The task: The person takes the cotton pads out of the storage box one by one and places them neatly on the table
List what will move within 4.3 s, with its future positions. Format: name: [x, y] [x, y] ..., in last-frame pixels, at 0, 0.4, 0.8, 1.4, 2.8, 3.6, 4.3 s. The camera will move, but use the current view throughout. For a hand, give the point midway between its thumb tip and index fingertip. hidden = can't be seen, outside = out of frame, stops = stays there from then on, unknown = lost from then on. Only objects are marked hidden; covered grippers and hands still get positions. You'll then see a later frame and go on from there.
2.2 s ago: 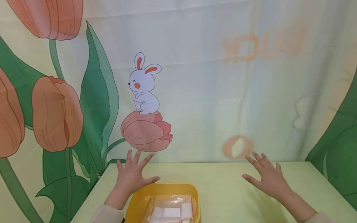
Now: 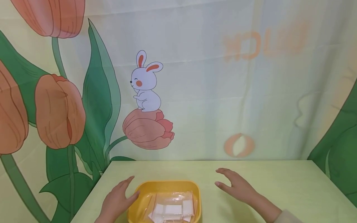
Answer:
left hand: [138, 176] [136, 179] [136, 178] [136, 180] [136, 185] stops
right hand: [208, 169] [202, 170] [196, 171] [187, 174] [172, 176] [169, 180] [168, 185]

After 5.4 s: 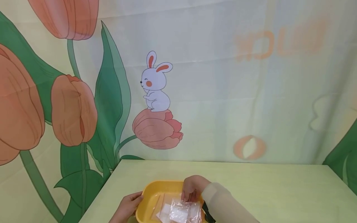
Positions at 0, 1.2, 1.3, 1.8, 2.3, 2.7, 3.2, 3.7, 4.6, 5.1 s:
clear zip bag with white cotton pad: [185, 212] [181, 207] [181, 206] [183, 200] [191, 193] [200, 188] [218, 183] [232, 189] [249, 205] [257, 209]
right hand: [180, 191] [176, 186] [176, 185] [178, 179] [185, 172] [193, 168] [209, 165] [220, 170] [235, 185] [243, 190]

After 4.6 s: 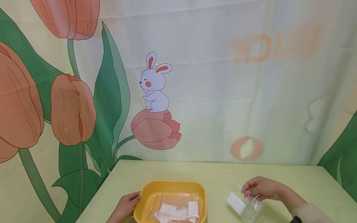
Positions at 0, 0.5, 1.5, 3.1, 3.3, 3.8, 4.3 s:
clear zip bag with white cotton pad: [245, 204] [253, 209] [257, 211] stops
right hand: [232, 184] [240, 190] [246, 195] [245, 191] [243, 188] [235, 177] [222, 166]

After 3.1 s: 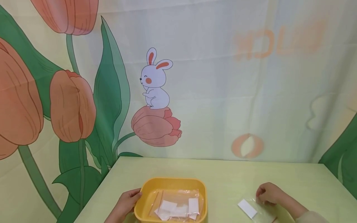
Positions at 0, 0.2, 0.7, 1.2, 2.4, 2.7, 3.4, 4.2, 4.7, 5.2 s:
right hand: [245, 188] [243, 185] [236, 174] [222, 164] [185, 164] [180, 167] [172, 178] [173, 184] stops

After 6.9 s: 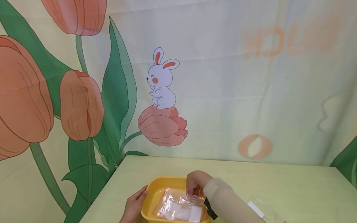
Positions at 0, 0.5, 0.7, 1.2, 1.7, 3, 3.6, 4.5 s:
clear zip bag with white cotton pad: [182, 206] [181, 203] [182, 200] [183, 195] [190, 188] [238, 195] [257, 203] [270, 212]
right hand: [184, 187] [183, 182] [183, 180] [184, 175] [191, 171] [234, 181] [253, 190] [268, 200]

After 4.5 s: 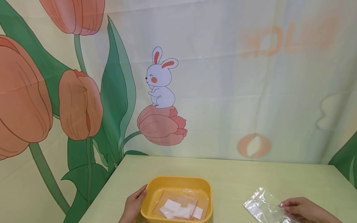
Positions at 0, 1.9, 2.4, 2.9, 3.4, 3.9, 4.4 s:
right hand: [266, 198] [265, 189] [250, 173] [227, 167] [208, 162] [189, 164] [180, 168]

